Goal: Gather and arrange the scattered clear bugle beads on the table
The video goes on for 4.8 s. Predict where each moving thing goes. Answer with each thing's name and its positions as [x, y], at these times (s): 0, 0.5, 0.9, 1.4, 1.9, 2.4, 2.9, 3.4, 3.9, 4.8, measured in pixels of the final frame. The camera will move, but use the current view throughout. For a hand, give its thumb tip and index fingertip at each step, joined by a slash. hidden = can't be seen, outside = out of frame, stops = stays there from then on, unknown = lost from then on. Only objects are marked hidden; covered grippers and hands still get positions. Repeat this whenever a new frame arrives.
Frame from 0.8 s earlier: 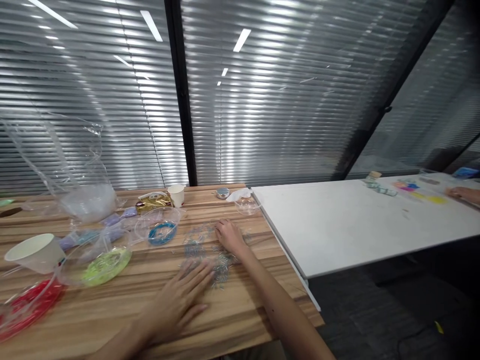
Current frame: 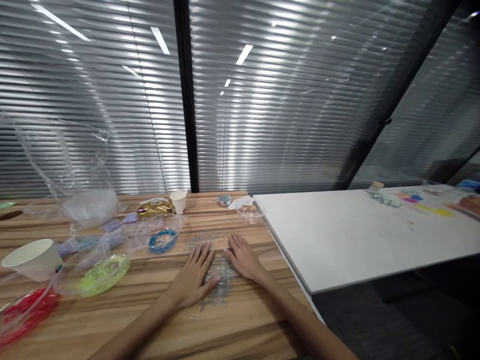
left hand: [217, 280]/[216, 251] [202, 250]/[191, 236] [215, 256]/[213, 236] [215, 269]/[216, 245] [217, 269]/[217, 246] [214, 258]/[214, 239] [169, 256]/[173, 245] [156, 263]/[169, 245] [169, 275]/[182, 263] [188, 253]/[192, 242]
right hand: [225, 249]/[228, 236] [233, 233]/[236, 226] [225, 242]/[224, 230] [210, 265]/[209, 244] [212, 263]/[211, 242] [217, 255]/[215, 240] [218, 253]/[215, 241] [217, 253]/[213, 242] [218, 248]/[213, 239] [224, 239]/[222, 233]

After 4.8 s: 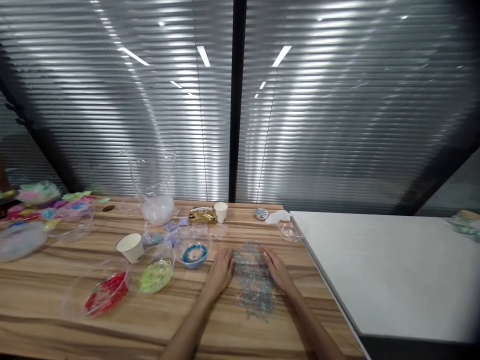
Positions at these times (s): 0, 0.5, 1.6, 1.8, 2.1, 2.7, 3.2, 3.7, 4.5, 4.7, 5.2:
left hand: [233, 261]/[235, 251] [226, 259]/[232, 249] [234, 259]/[233, 257] [235, 261]/[234, 260] [234, 261]/[232, 254] [229, 261]/[230, 255] [235, 260]/[234, 261] stops

